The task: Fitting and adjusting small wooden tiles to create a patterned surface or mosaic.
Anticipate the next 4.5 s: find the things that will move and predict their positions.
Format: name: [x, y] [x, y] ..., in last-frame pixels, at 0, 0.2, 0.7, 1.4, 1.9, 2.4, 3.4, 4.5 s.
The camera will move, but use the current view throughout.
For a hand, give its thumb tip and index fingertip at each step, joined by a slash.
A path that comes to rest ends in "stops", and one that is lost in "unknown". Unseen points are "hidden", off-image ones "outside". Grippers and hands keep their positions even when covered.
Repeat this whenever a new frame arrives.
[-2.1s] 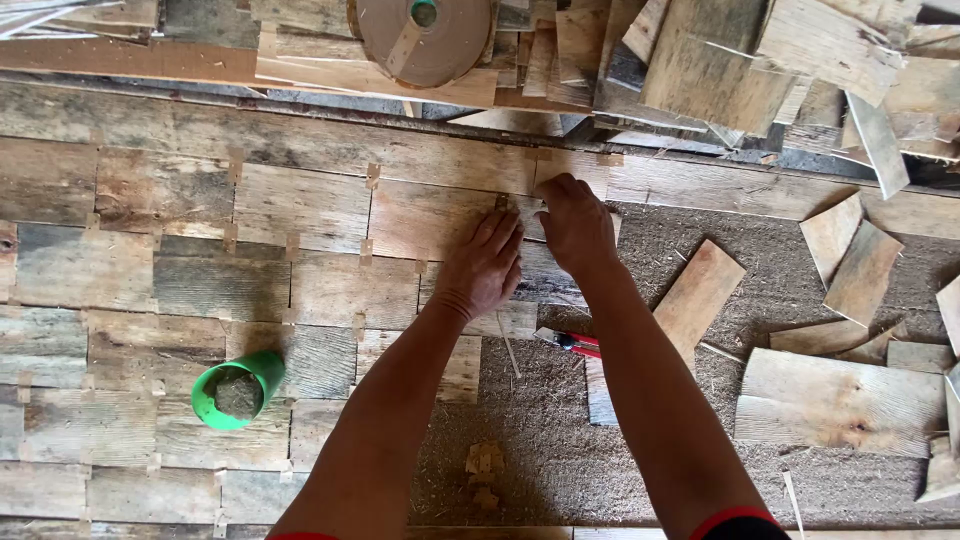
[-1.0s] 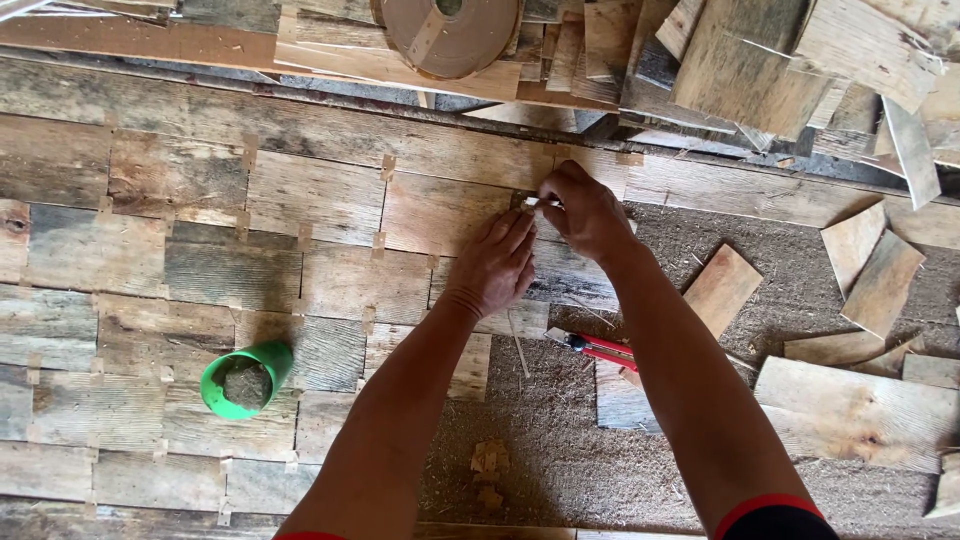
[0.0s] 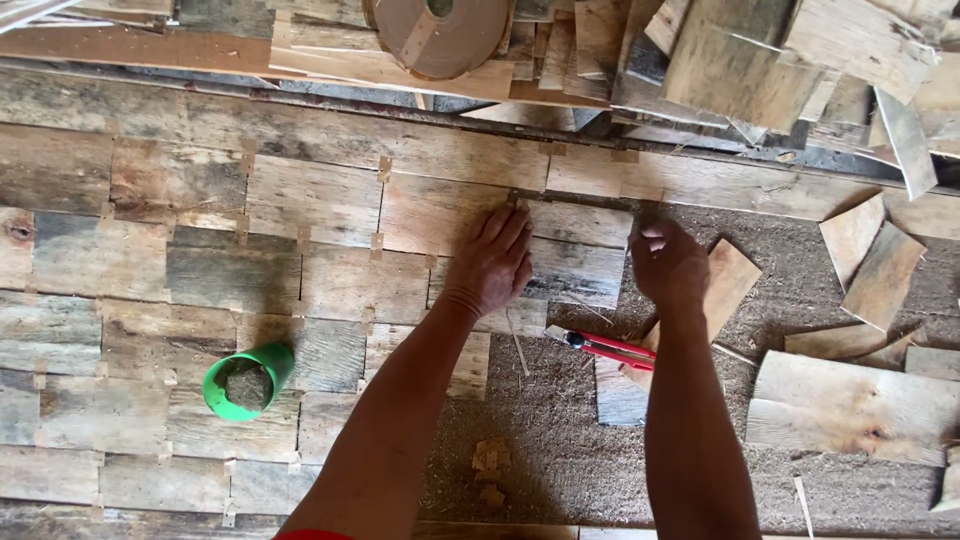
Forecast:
left hand: [531, 255]/[525, 222] [530, 255]/[522, 217] [528, 252]/[520, 208] [528, 248]/[521, 208] [528, 246]/[511, 182] [529, 242]/[503, 181] [523, 237]/[515, 190] [524, 235]/[522, 214]
right hand: [635, 242]/[648, 232] [627, 233]/[633, 232] [619, 229]/[627, 235] [621, 271]/[634, 268] [616, 261]/[627, 259] [622, 256]/[628, 256] [614, 257]/[622, 259] [595, 253]/[603, 231]

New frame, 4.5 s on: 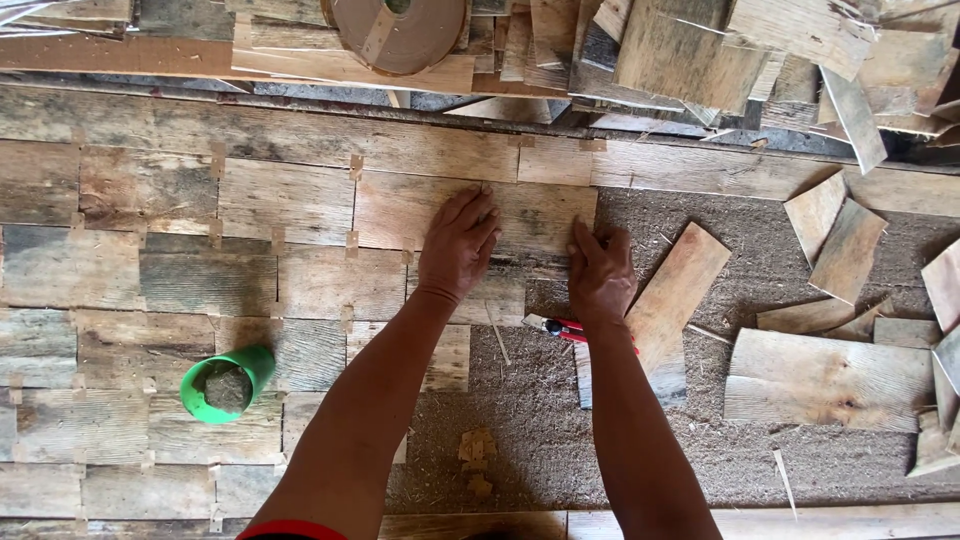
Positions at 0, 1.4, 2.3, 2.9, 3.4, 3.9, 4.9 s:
wood tile with dark-stained edge: [538, 247] [545, 300] [552, 328] stops
red utility knife: [569, 330] [569, 330] [569, 330] [570, 345] [548, 279] [509, 264] [505, 262]
left hand: [498, 229]/[495, 209] [520, 301]/[499, 257] [515, 302]/[506, 261] [513, 303]/[505, 263] stops
right hand: [569, 244]/[575, 222] [566, 242]/[561, 216] [568, 244]/[566, 216] [565, 345]/[575, 330] [563, 275]/[553, 265] [534, 255]/[516, 252] [537, 261]/[517, 249]

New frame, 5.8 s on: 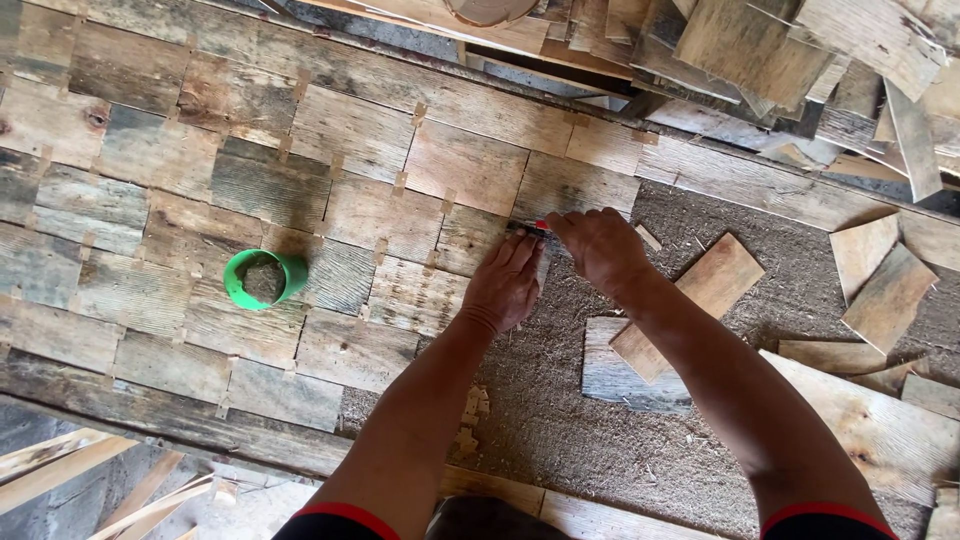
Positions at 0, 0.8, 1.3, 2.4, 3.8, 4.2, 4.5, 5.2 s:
red utility knife: [542, 225] [559, 229] [579, 232] [628, 247] [755, 257] stops
thin blue-grey wood strip: hidden hidden hidden hidden [550, 232] [554, 217] [556, 249] [575, 351]
left hand: [540, 279]/[539, 238] [535, 277]/[538, 237] [535, 274]/[538, 234] [534, 272]/[537, 236] [523, 234]/[537, 206] [509, 209]/[527, 199] [530, 202]/[531, 199] [533, 267]/[528, 218]
right hand: [576, 251]/[555, 222] [590, 245]/[574, 227] [614, 249]/[591, 230] [671, 266]/[636, 240] [566, 238]/[576, 229] [584, 216]/[575, 208] [602, 237]/[579, 233] [575, 274]/[588, 233]

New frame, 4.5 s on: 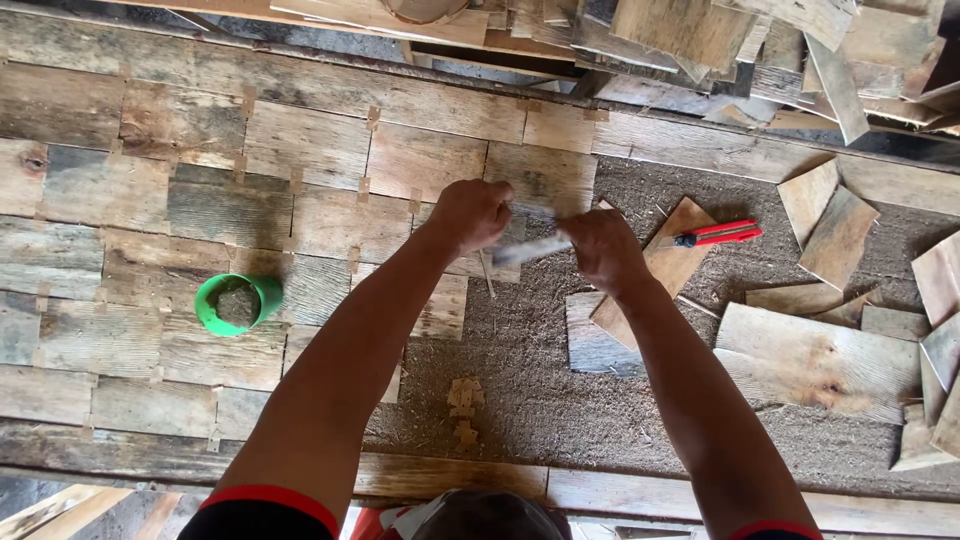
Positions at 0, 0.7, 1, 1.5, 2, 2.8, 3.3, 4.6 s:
thin blue-grey wood strip: [533, 249] [565, 345] stops
tan and blue-grey wood tile: [600, 337] [600, 337] [600, 337] [600, 337] [613, 389] [669, 448] [673, 491] [706, 512]
long orange-brown wood slat: [658, 267] [658, 267] [658, 267] [658, 267] [679, 299] [703, 325] [698, 294] [698, 294]
left hand: [503, 208]/[503, 205] [515, 271]/[503, 224] [512, 270]/[504, 223] [546, 369]/[552, 313] [553, 393]/[543, 337] [450, 458]/[445, 450] [434, 435]/[417, 405] [508, 428]/[466, 389]
right hand: [577, 232]/[555, 231] [557, 271]/[563, 230] [536, 257]/[551, 209] [580, 234]/[601, 194] [614, 317]/[616, 275] [664, 396]/[702, 380] [609, 411]/[651, 371] [658, 400]/[745, 396]

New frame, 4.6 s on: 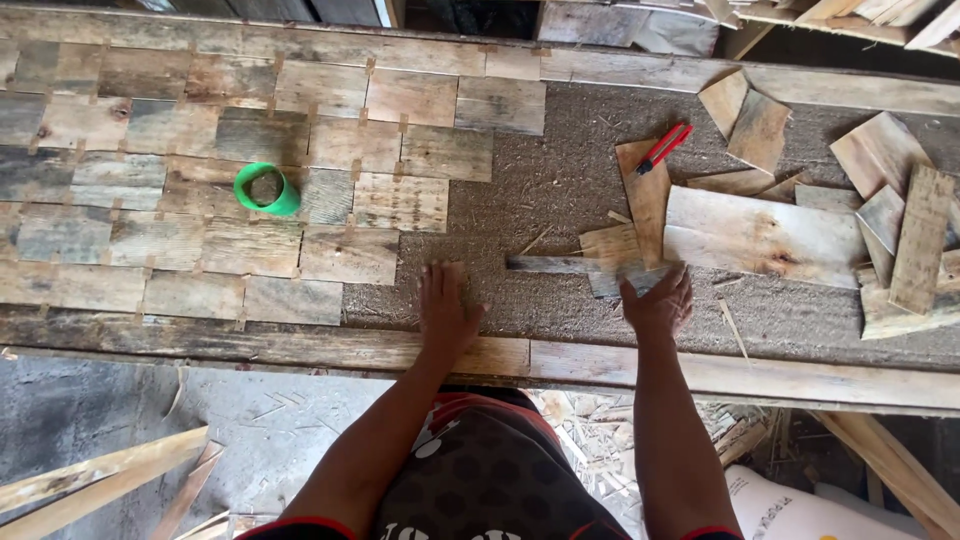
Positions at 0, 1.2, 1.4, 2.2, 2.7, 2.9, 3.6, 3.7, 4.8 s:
thin blue-grey wood strip: [552, 264] [568, 291] [565, 282] [565, 282] [588, 276] [609, 277] stops
tan and blue-grey wood tile: [627, 261] [691, 261] [561, 236] [359, 216] [350, 241] [350, 241] [423, 263] [428, 266] [436, 251]
clump of brown tape scraps: hidden [463, 287] [476, 268] [470, 250] [522, 259] [570, 243] stops
left hand: [485, 299]/[446, 262] [519, 286]/[506, 269] [472, 262]/[485, 263] [325, 239]/[320, 226] [314, 259]/[310, 248] [316, 260]/[309, 247] [389, 267]/[387, 257] [395, 267]/[394, 258] [374, 269]/[385, 248]
right hand: [617, 277]/[689, 261] [760, 298]/[759, 286] [628, 265]/[628, 254] [400, 295]/[406, 256] [527, 242]/[551, 215] [436, 276]/[440, 239] [475, 263]/[477, 260] [472, 266]/[469, 267] [478, 251]/[486, 246]

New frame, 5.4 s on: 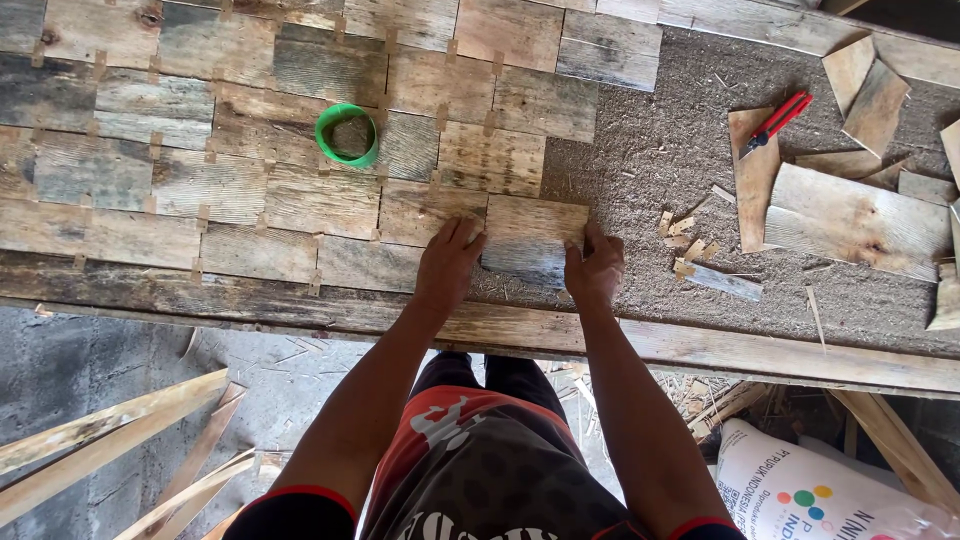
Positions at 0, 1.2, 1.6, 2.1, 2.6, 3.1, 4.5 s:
left hand: [465, 260]/[483, 234] [467, 262]/[483, 232] [466, 264]/[483, 233] [541, 311]/[540, 274] [550, 310]/[546, 278] [558, 311]/[557, 283] [558, 306]/[573, 278]
right hand: [569, 248]/[589, 229] [568, 244]/[584, 228] [569, 246]/[583, 219] [569, 251]/[579, 230] [617, 252]/[624, 231] [784, 295]/[787, 286] [767, 161]/[810, 136]

